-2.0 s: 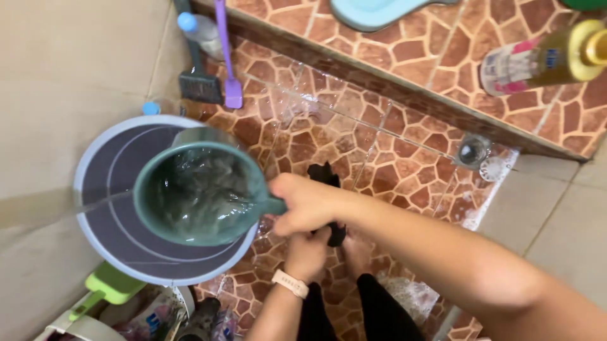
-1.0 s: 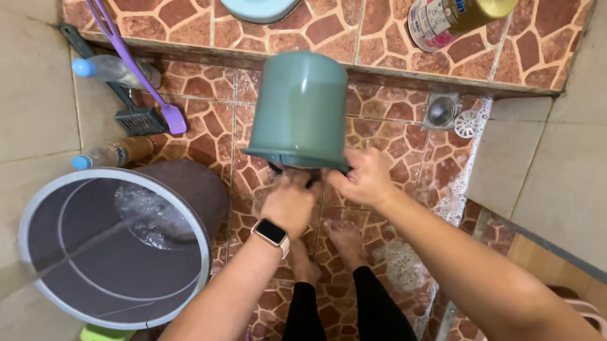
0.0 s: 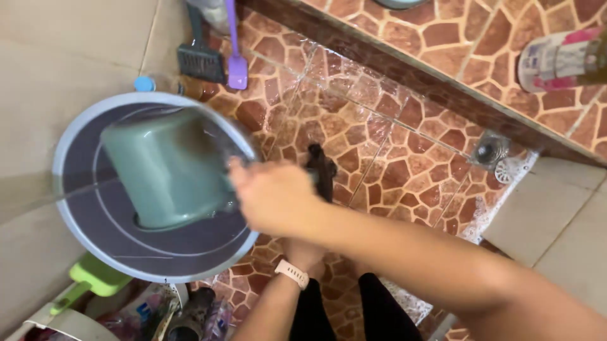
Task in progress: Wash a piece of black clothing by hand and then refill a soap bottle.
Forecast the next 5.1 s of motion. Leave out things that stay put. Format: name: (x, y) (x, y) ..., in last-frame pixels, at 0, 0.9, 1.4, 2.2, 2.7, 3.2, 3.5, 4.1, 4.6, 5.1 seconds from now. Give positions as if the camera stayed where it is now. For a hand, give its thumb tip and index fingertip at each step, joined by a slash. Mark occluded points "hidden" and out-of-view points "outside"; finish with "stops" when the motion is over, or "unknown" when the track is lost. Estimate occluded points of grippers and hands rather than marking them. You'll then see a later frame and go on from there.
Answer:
green plastic water dipper: (169, 169) (145, 190) (250, 179) (515, 103) (509, 183) (393, 212) (418, 183) stops
black garment: (321, 173) (281, 261) (316, 239) (410, 180) (395, 182) (383, 183) (384, 186) (398, 208) (415, 246) (436, 248)
left hand: (328, 217)/(318, 200) (302, 264)/(287, 230) (339, 235)/(334, 218) (407, 187)/(410, 168) (377, 199)/(379, 195) (370, 209)/(371, 201) (373, 214)/(362, 202) (360, 193)/(376, 202) (398, 226)/(402, 236) (439, 249)/(440, 259)
right hand: (256, 195)/(242, 160) (207, 209)/(214, 202) (312, 227)/(305, 211) (446, 175)/(444, 166) (463, 211)/(474, 199) (349, 252)/(335, 207) (361, 221)/(347, 182) (386, 247)/(405, 228) (462, 241)/(442, 235) (482, 218)/(426, 183)

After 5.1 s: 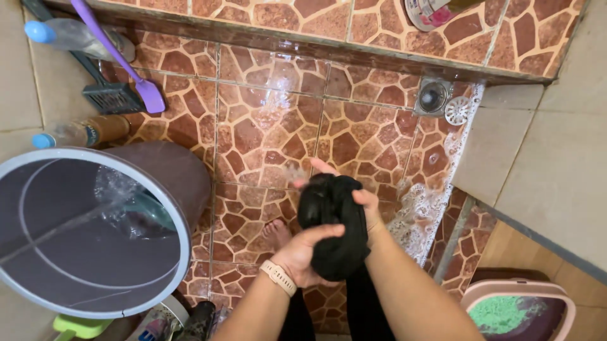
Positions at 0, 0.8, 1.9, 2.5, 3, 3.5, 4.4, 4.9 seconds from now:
green plastic water dipper: (147, 208) (147, 208) (147, 208) (147, 208) (147, 208) (147, 208) (100, 232) (106, 221)
black garment: (334, 225) (314, 179) (350, 230) (314, 237) (308, 185) (194, 212) (173, 312) (177, 321)
left hand: (338, 225)/(353, 233) (322, 207)/(300, 181) (359, 238)/(362, 204) (385, 295)/(382, 279) (323, 230)/(317, 221) (171, 225)/(163, 210) (163, 337)/(161, 305) outside/(163, 309)
right hand: (356, 188)/(313, 163) (296, 174)/(308, 170) (319, 159)/(317, 172) (299, 247)/(313, 237) (289, 175)/(297, 178) (273, 130)/(263, 106) (154, 190)/(160, 185) (171, 222)/(179, 217)

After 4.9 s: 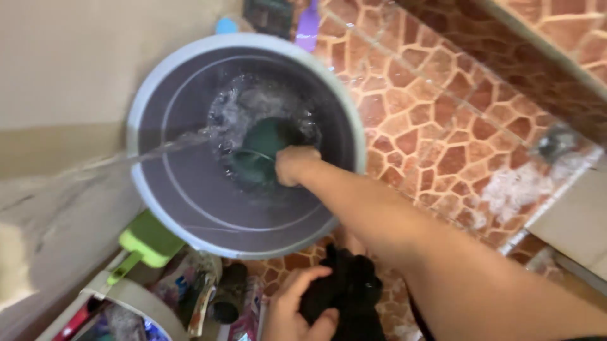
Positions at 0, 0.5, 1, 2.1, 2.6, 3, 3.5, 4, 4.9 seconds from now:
green plastic water dipper: (265, 152) (304, 151) (480, 94) (464, 214) (475, 258) (449, 323) (518, 244) (512, 179) outside
black garment: (345, 294) (436, 296) (575, 272) outside outside outside outside outside outside
left hand: (330, 314)/(326, 274) (412, 302)/(413, 254) (551, 275)/(560, 223) outside outside outside outside outside outside
right hand: (290, 177)/(293, 174) (403, 216)/(386, 196) (501, 163)/(491, 161) (489, 253)/(484, 252) (488, 304)/(486, 302) outside (520, 297)/(534, 271) (532, 255)/(522, 219) outside

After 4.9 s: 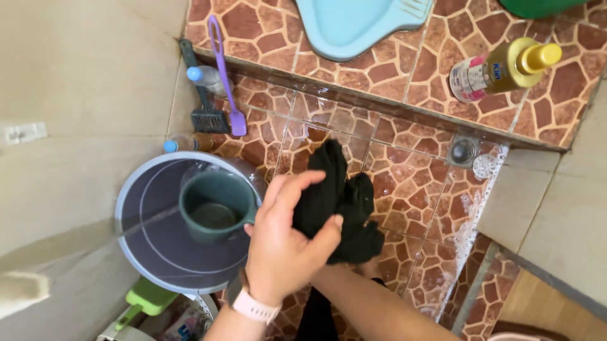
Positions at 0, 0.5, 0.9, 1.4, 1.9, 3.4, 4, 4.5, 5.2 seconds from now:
black garment: (337, 206) (321, 223) outside hidden hidden hidden hidden hidden hidden
left hand: (335, 219)/(320, 177) (319, 241)/(293, 193) outside/(281, 317) unknown
right hand: (323, 229)/(299, 202) (333, 247)/(323, 220) (461, 203)/(459, 184) unknown

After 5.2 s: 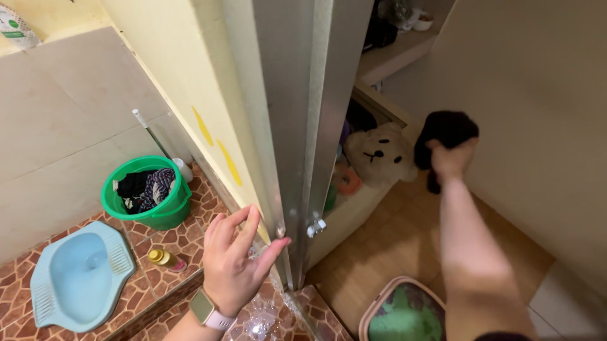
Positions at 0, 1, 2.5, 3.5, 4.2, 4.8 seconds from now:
black garment: (446, 142) (417, 118) hidden hidden hidden hidden
left hand: (284, 241)/(255, 207) (285, 234)/(264, 209) outside outside outside outside
right hand: (432, 141)/(472, 133) (409, 139)/(434, 110) outside outside outside outside

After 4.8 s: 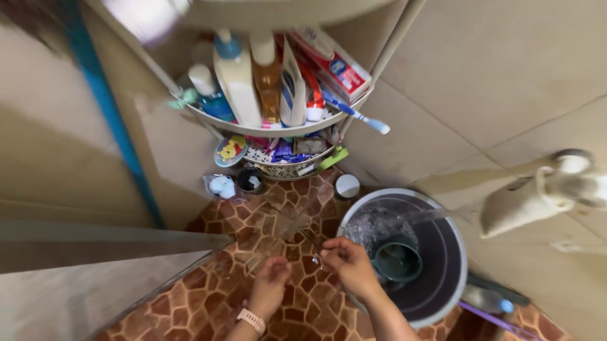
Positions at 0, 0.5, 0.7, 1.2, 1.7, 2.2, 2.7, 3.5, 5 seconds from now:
small white soap bottle: (305, 170) (305, 170) (305, 170) (305, 170) (305, 170) (304, 166) (287, 189) (276, 211) (267, 224)
left hand: (288, 264)/(287, 262) (285, 222)/(278, 211) (282, 207)/(277, 198) (280, 191)/(277, 184) (272, 196)/(267, 191) (271, 198)/(266, 193) (274, 193)/(269, 188) (284, 216)/(281, 195) (279, 235)/(288, 220)
right hand: (323, 252)/(323, 247) (290, 215)/(290, 211) (287, 213)/(286, 209) (283, 212)/(281, 209) (291, 178)/(300, 163) (285, 170)/(299, 163) (281, 205)/(286, 199) (283, 201)/(291, 196) (276, 213)/(279, 209)

